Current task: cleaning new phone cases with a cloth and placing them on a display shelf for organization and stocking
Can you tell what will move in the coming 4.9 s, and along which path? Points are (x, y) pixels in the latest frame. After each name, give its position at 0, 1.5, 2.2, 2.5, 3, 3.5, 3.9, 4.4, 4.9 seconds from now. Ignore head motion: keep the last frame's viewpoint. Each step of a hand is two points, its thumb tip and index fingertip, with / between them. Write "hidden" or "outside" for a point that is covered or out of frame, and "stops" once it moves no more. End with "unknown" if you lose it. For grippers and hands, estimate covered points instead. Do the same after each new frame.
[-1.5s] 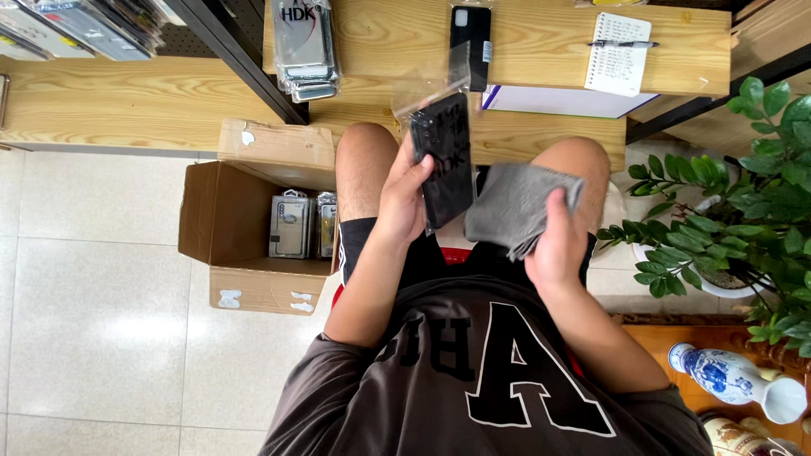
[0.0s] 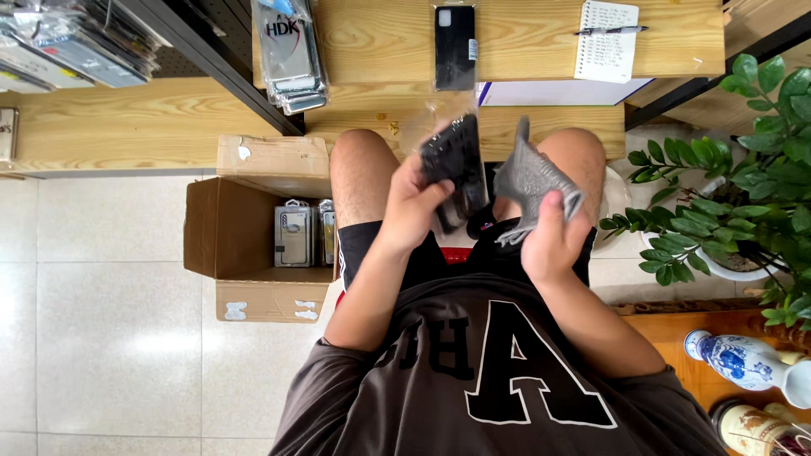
black phone case in plastic bag: (455, 170) hidden (457, 210) (437, 195) (414, 172) (439, 151) (450, 155) (418, 162) (448, 171)
gray cleaning cloth: (535, 185) (464, 190) (523, 169) (462, 194) (485, 214) (506, 194) (535, 177) (450, 208) (457, 197)
left hand: (456, 180)/(452, 138) (469, 221)/(483, 197) (458, 199)/(447, 142) (430, 190)/(413, 154) (377, 152)/(364, 121) (415, 173)/(410, 154) (424, 176)/(420, 156) (412, 158)/(412, 135) (396, 186)/(450, 156)
right hand: (550, 200)/(545, 189) (439, 240)/(415, 199) (543, 160)/(533, 130) (458, 197)/(461, 161) (478, 204)/(480, 174) (507, 183)/(504, 176) (528, 162)/(525, 160) (461, 271)/(433, 215) (426, 265)/(403, 224)

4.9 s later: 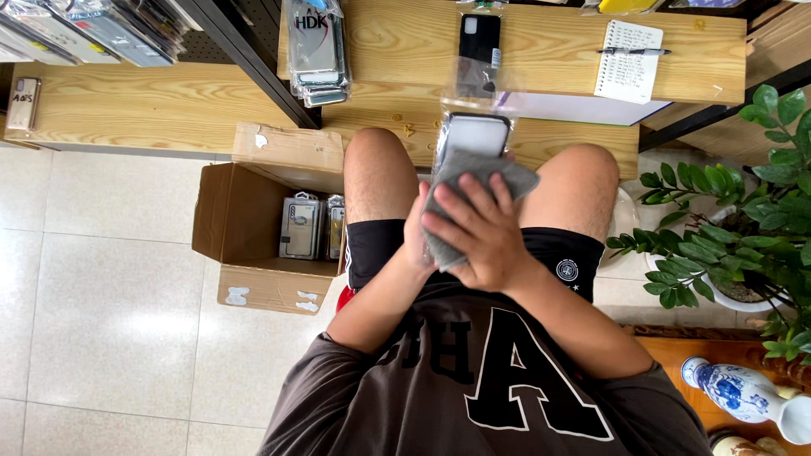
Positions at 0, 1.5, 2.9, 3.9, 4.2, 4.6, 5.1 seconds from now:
black phone case in plastic bag: (466, 171) (479, 234) (471, 248) (467, 192) (459, 201) (459, 175) (437, 165)
gray cleaning cloth: (474, 196) (512, 163) (491, 168) (520, 178) (524, 150) (468, 193) (471, 249)
left hand: (414, 181)/(468, 157) (477, 222)/(468, 174) (469, 226)/(473, 158) (440, 168)/(476, 160) (433, 181)/(468, 172) (408, 177)/(459, 167) (414, 180)/(431, 117)
right hand: (437, 262)/(419, 218) (507, 187)/(500, 138) (457, 218)/(444, 179) (536, 175)/(516, 170) (485, 225)/(473, 172) (428, 245)/(419, 206) (478, 268)/(462, 253)

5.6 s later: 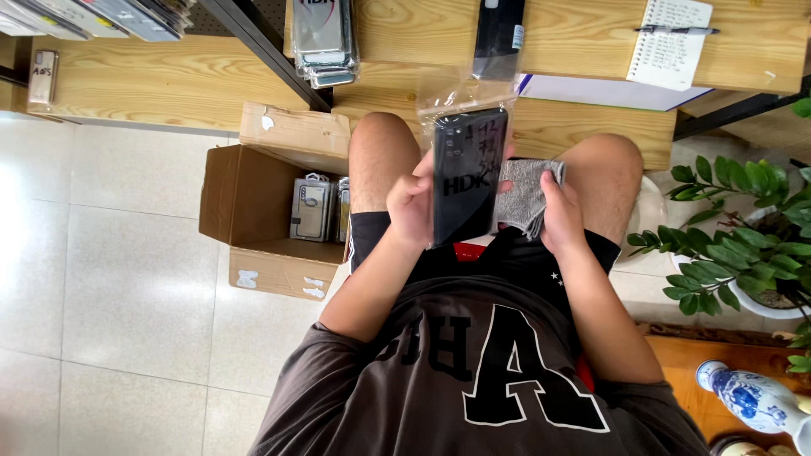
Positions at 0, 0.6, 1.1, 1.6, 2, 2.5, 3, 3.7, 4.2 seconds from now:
black phone case in plastic bag: (466, 177) (489, 202) (491, 145) (487, 57) (496, 27) (498, 18) (496, 14) (498, 28) (498, 28)
gray cleaning cloth: (525, 198) (531, 196) (516, 228) (500, 200) (493, 198) (485, 198) (482, 198) (491, 202) (496, 206)
clear phone case in HDK bag: (319, 18) (319, 18) (319, 18) (319, 18) (319, 18) (319, 18) (319, 18) (315, 0) (332, 25)
left hand: (428, 182)/(467, 128) (435, 208)/(474, 171) (447, 122)/(468, 116) (461, 43)/(454, 35) (474, 19)/(463, 9) (474, 16)/outside (487, 37)/(473, 0) (338, 48)/(287, 15) (322, 59)/(298, 66)
right hand: (541, 173)/(530, 174) (523, 189)/(511, 197) (512, 190)/(506, 187) (506, 187)/(515, 205) (502, 188)/(506, 205) (494, 191)/(499, 208) (489, 189)/(493, 203) (496, 187)/(499, 202) (499, 190)/(496, 193)

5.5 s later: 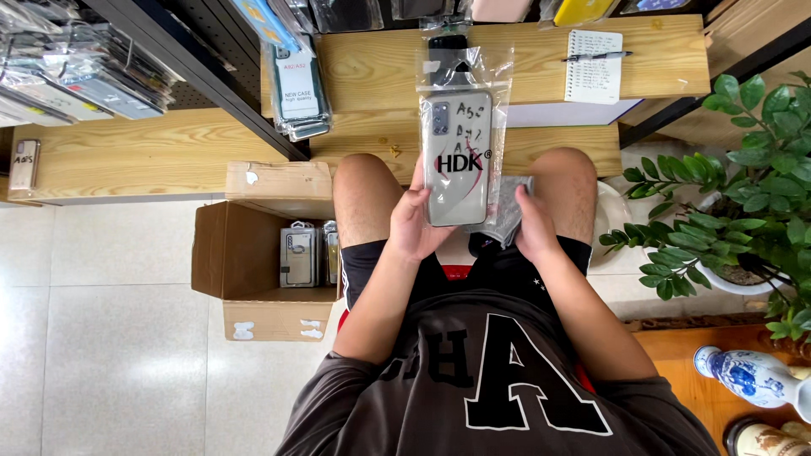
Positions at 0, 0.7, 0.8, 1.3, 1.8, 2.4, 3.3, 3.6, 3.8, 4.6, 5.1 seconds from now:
gray cleaning cloth: (504, 209) (505, 147) (491, 158) (449, 227) (513, 177) (449, 192) (484, 228) (476, 193) (456, 208) (508, 178) (464, 187)
clear phone case in HDK bag: (457, 157) (474, 175) (468, 176) (438, 162) (458, 179) (436, 172) (406, 178) (443, 194) (423, 198) (451, 197) (447, 227)
left hand: (429, 191)/(432, 140) (462, 221)/(466, 178) (447, 214)/(466, 167) (422, 201)/(406, 148) (454, 222)/(443, 158) (378, 204)/(421, 155) (409, 194)/(386, 153) (445, 223)/(443, 160) (445, 221)/(447, 193) (449, 220)/(448, 161) (449, 231)/(462, 220)
right hand: (513, 179)/(513, 186) (454, 213)/(461, 149) (445, 224)/(450, 164) (433, 273)/(419, 239) (525, 212)/(512, 153) (421, 245)/(411, 207) (505, 214)/(496, 207) (483, 251)/(466, 197) (432, 261)/(412, 224) (513, 203)/(499, 160) (446, 213)/(426, 190)

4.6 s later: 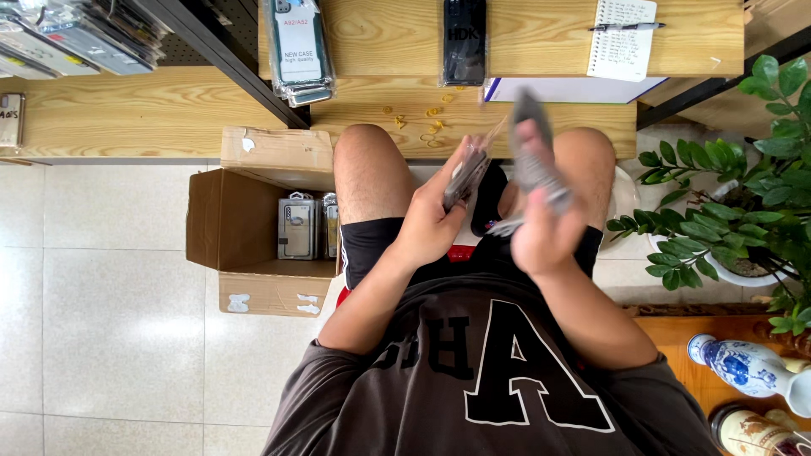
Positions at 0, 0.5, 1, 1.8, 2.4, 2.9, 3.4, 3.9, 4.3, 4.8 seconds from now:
gray cleaning cloth: (535, 162) (484, 169) (506, 175) (508, 179) (473, 195) (501, 202) (504, 199) (509, 195) (469, 201) (455, 213)
clear phone case in HDK bag: (465, 177) (457, 209) (473, 198) (465, 209) (425, 186) (425, 160) (436, 157) (433, 157) (420, 176) (454, 166)
left hand: (461, 201)/(465, 138) (459, 212)/(474, 202) (465, 215)/(500, 176) (464, 214)/(471, 158) (420, 187)/(404, 131) (404, 156)/(401, 130) (436, 170)/(424, 155) (426, 173)/(419, 158) (381, 153)/(422, 133) (381, 165)/(449, 146)
right hand: (538, 190)/(525, 142) (462, 196)/(441, 171) (522, 146)/(491, 140) (516, 157)/(493, 137) (465, 201)/(468, 163) (503, 173)/(494, 174) (505, 187)/(499, 187) (500, 180)/(494, 184) (463, 216)/(457, 200) (433, 273)/(401, 237)

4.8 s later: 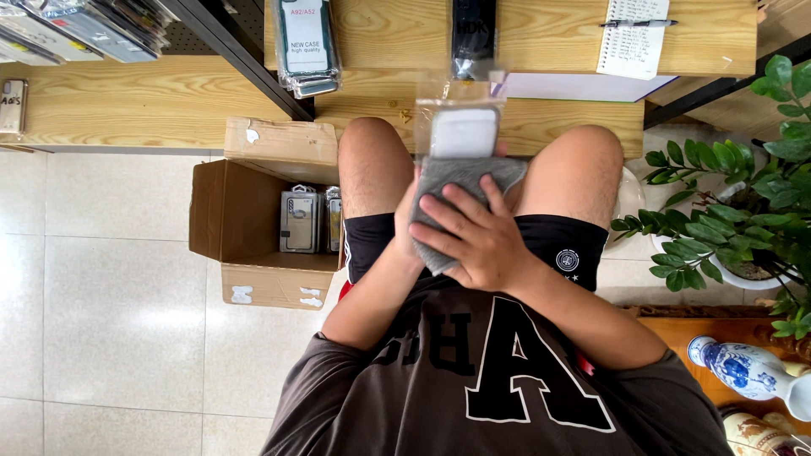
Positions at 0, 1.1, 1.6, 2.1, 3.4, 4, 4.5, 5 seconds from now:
gray cleaning cloth: (461, 205) (460, 232) (506, 148) (563, 147) (500, 156) (527, 184) (512, 175) (531, 169)
clear phone case in HDK bag: (461, 158) (456, 172) (469, 224) (487, 212) (471, 233) (471, 200) (462, 179) (441, 135)
left hand: (387, 156)/(456, 137) (402, 156)/(468, 134) (455, 194)/(475, 164) (478, 199)/(482, 136) (474, 218)/(489, 174) (453, 186)/(450, 126) (426, 154)/(478, 148) (429, 120)/(432, 113)
right hand: (437, 265)/(406, 229) (443, 285)/(414, 246) (473, 196)/(453, 144) (589, 162)/(578, 109) (475, 201)/(461, 157) (534, 160)/(512, 155) (536, 155)/(510, 152) (571, 143)/(537, 142)

